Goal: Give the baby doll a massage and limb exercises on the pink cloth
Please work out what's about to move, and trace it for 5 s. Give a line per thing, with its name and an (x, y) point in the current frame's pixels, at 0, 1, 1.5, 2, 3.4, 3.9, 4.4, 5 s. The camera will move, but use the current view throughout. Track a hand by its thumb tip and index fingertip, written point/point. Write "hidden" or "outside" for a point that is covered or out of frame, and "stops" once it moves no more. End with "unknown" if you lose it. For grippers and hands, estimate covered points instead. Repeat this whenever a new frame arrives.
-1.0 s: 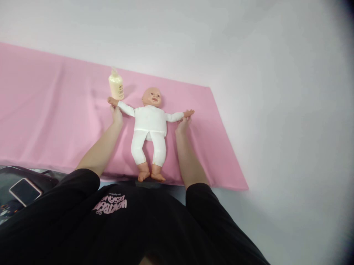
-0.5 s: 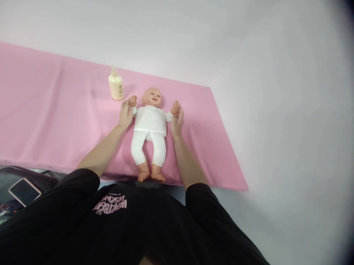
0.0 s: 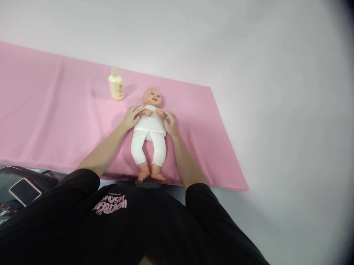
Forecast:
left hand: (140, 116)/(145, 109) (121, 102)/(119, 102) (133, 107)/(121, 97) (138, 111)/(135, 99) (124, 102)/(123, 98) (126, 103)/(124, 98) (139, 110)/(137, 101) (138, 114)/(142, 107)
right hand: (163, 120)/(160, 112) (180, 114)/(190, 106) (174, 112)/(185, 106) (168, 113)/(174, 104) unknown

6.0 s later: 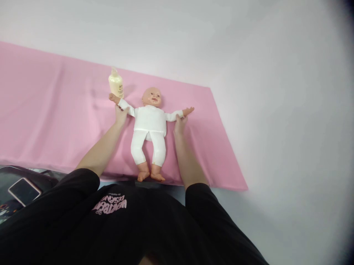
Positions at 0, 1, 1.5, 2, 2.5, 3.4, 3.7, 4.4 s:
left hand: (131, 106)/(122, 102) (132, 110)/(123, 101) (133, 109)/(123, 100) (134, 109)/(123, 100) (138, 110)/(130, 100) (138, 110)/(135, 103) (130, 105)/(124, 103) (127, 102)/(122, 100)
right hand: (177, 114)/(189, 104) (175, 113)/(187, 105) (175, 113)/(187, 103) (175, 112)/(186, 103) (171, 112)/(178, 104) (165, 115)/(165, 109) (172, 112)/(178, 103) unknown

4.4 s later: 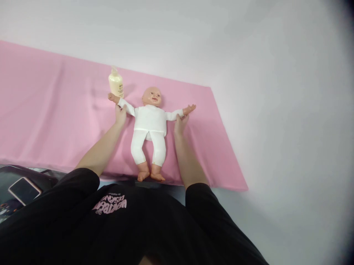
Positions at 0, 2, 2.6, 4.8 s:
left hand: (127, 102)/(122, 99) (125, 102)/(118, 99) (136, 106)/(130, 96) (137, 108)/(133, 98)

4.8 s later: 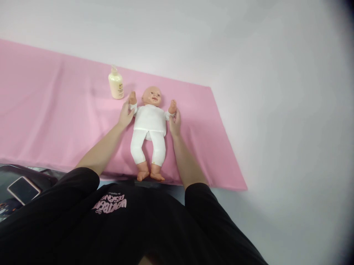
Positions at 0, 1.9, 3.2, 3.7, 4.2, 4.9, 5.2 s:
left hand: (137, 108)/(133, 97) (139, 112)/(141, 105) (131, 103)/(127, 101) (133, 104)/(130, 100) (140, 110)/(138, 104) (128, 103)/(127, 101) (140, 111)/(139, 104)
right hand: (169, 112)/(172, 103) (166, 115)/(168, 107) (175, 113)/(180, 102) unknown

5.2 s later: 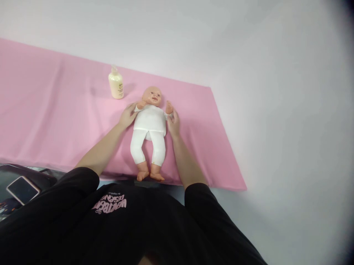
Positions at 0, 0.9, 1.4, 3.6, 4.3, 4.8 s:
left hand: (140, 111)/(139, 104) (129, 102)/(126, 103) stops
right hand: (166, 114)/(169, 105) (174, 109)/(179, 101) (175, 109)/(180, 99) (175, 109)/(180, 98) unknown

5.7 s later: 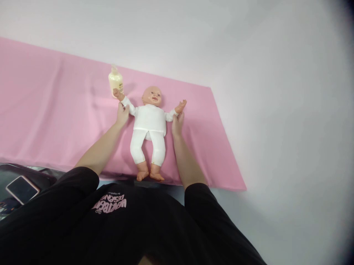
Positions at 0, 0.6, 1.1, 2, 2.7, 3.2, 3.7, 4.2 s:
left hand: (129, 101)/(126, 103) (131, 102)/(127, 102) (138, 115)/(142, 107) (130, 101)/(126, 103) stops
right hand: (173, 110)/(180, 100) (173, 109)/(178, 100) (163, 118)/(162, 111) (169, 113)/(173, 107) stops

